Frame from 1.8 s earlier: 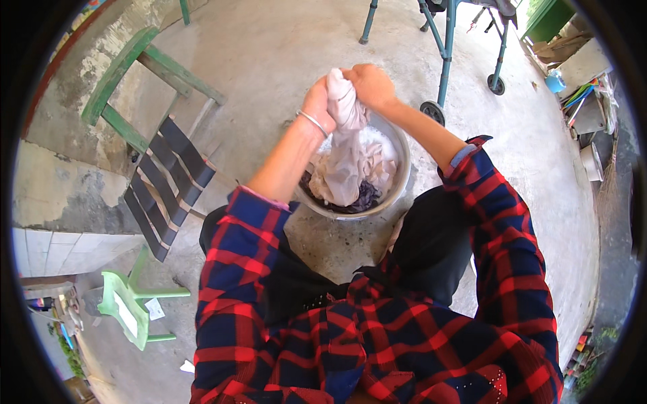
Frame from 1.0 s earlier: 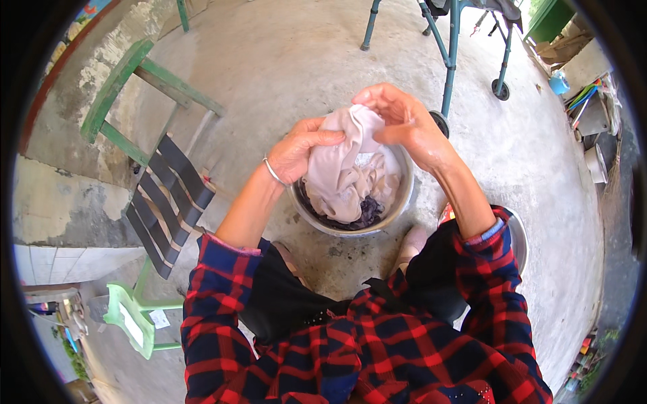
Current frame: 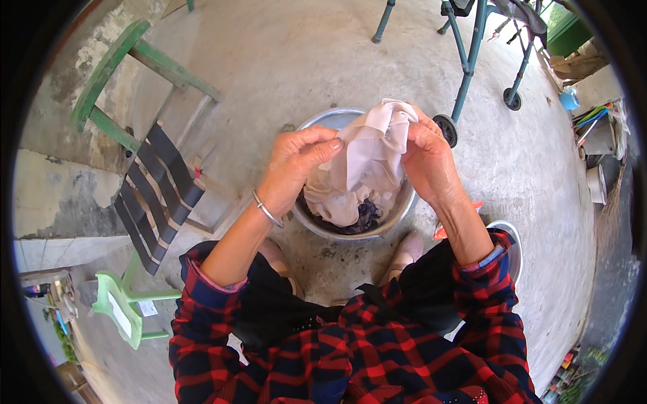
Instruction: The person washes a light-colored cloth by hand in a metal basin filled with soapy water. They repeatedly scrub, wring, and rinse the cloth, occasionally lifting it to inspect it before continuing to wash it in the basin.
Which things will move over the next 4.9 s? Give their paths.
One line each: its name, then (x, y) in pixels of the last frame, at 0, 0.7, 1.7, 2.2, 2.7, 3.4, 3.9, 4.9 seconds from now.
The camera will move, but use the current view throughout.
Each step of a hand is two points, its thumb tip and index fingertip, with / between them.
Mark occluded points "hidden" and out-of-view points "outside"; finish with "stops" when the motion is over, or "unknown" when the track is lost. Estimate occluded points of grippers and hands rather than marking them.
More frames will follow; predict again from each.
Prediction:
pale pinkish-beige garment: (360, 162) (347, 164) (360, 175) (361, 173) (360, 175) (359, 188) (362, 180) (354, 173)
left hand: (338, 146)/(346, 146) (320, 123)/(333, 133) (355, 166)/(348, 140) (351, 158)/(341, 133) (350, 161)/(346, 148) (355, 168)/(347, 168) (356, 174)/(346, 173) (334, 150)/(319, 154)
right hand: (401, 127)/(384, 108) (382, 133)/(369, 129) (387, 133)/(380, 136) (394, 138)/(385, 135) (394, 140)/(383, 136) (366, 145)/(350, 155) (395, 143)/(388, 124) (402, 137)/(390, 141)

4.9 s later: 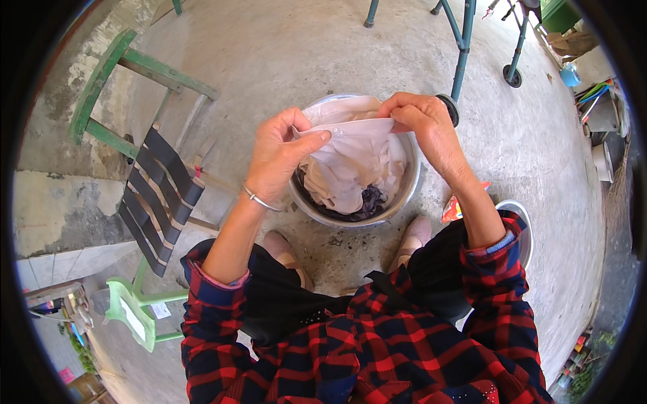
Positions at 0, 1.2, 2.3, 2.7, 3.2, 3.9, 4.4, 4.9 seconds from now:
pale pinkish-beige garment: (349, 157) (340, 149) (335, 185) (315, 155) (338, 165) (300, 132) (320, 132) (338, 160)
left hand: (326, 135)/(310, 140) (309, 119)/(310, 102) (307, 108)/(315, 128) (300, 115)/(310, 134) (331, 105)/(350, 109) (239, 81)/(259, 71) (293, 120)/(320, 123) (325, 118)/(337, 118)
right hand: (396, 116)/(384, 121) (372, 133)/(365, 119) (322, 145)/(327, 141) (300, 167)/(314, 165) (331, 104)/(344, 108) (327, 168)/(312, 139) (297, 161)/(306, 145) (319, 124)/(328, 121)

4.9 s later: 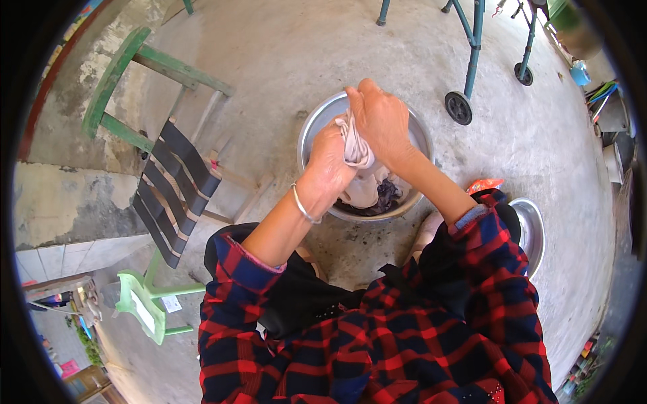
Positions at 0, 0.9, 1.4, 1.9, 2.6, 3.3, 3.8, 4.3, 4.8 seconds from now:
pale pinkish-beige garment: (356, 151) (338, 122) (320, 133) (332, 134) (372, 140) (352, 131) (353, 128) (361, 146) (346, 140)
left hand: (343, 111)/(354, 111) (313, 75)/(333, 66) (300, 92)/(310, 90) (324, 103)/(343, 106) (350, 112)/(357, 113) (345, 86)/(339, 60) (291, 75)/(318, 79) (342, 93)/(357, 95) (317, 75)/(327, 76)
right hand: (337, 116)/(346, 113) (361, 130)/(343, 94) (321, 147)/(318, 115) (321, 142)/(335, 133) (383, 63)/(393, 73) (379, 125)/(373, 102) (361, 111)/(359, 96) (363, 91)/(372, 104) (392, 160)/(394, 149)

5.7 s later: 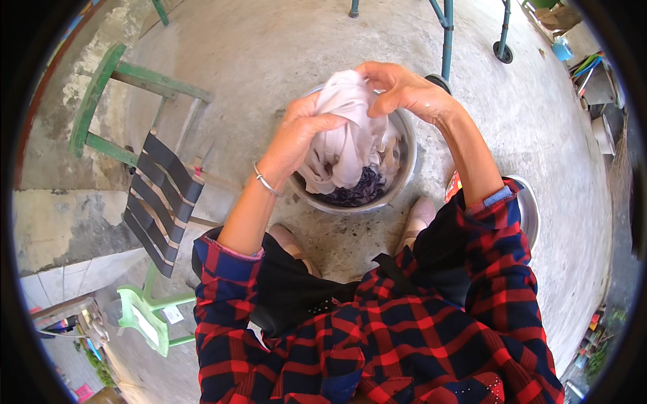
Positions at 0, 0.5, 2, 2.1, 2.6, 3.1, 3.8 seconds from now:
pale pinkish-beige garment: (346, 133) (330, 114) (345, 146) (342, 146) (316, 121) (331, 135) (344, 109)
left hand: (343, 118)/(348, 96) (270, 87)/(291, 73) (322, 100)/(342, 96) (318, 96)/(339, 95) (307, 100)/(329, 99) (291, 90)/(312, 81) (319, 96)/(349, 97)
right hand: (375, 115)/(349, 93) (376, 86)/(366, 88) (321, 101)/(328, 91) (317, 103)/(323, 94) (295, 144)/(302, 139) (338, 79)/(322, 100) (367, 65)/(351, 52)

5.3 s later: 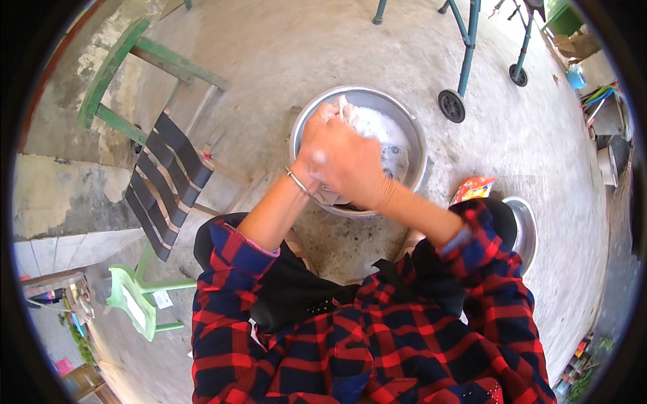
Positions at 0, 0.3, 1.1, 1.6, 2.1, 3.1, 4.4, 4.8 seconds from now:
pale pinkish-beige garment: (344, 121) (334, 113) (336, 121) (360, 145) (337, 156) (354, 149) (333, 127) (363, 136)
left hand: (330, 105)/(348, 108) (326, 99)/(339, 104) (320, 99)/(343, 106) (337, 105)/(358, 103) (334, 103)/(354, 101) (337, 106)/(357, 106) (333, 109)/(350, 114) (346, 98)/(368, 99)
right hand: (317, 135)/(328, 129) (308, 134)/(318, 126) (308, 138)/(320, 134) (339, 101)/(349, 101) (326, 123)/(338, 116) (336, 114)/(342, 108) (318, 153)/(319, 140) (382, 62)/(385, 80)

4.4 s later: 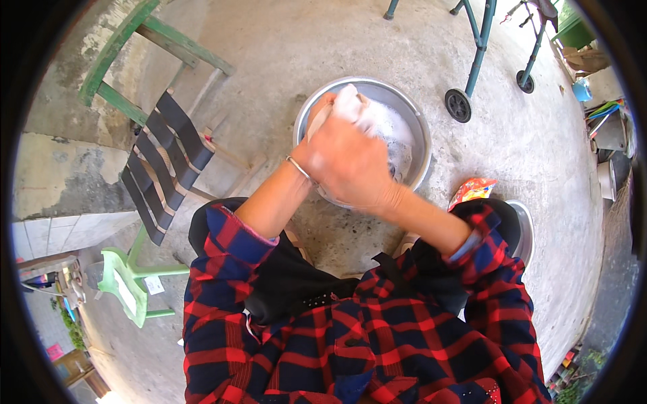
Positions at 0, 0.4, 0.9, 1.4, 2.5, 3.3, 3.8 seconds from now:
pale pinkish-beige garment: (344, 113) (374, 125) (400, 108) (358, 125) (321, 118) (369, 117) (336, 122)
left hand: (345, 96)/(362, 102) (359, 86)/(380, 89) (384, 129)/(389, 119) (304, 78)/(290, 66) (331, 75)/(349, 77) (349, 87)/(367, 95) (331, 63)/(360, 72)
right hand: (327, 139)/(329, 125) (399, 52)/(401, 70) (454, 37)/(432, 38) (292, 139)/(301, 125) (336, 113)/(345, 96) (412, 48)/(396, 53) (340, 113)/(351, 109)

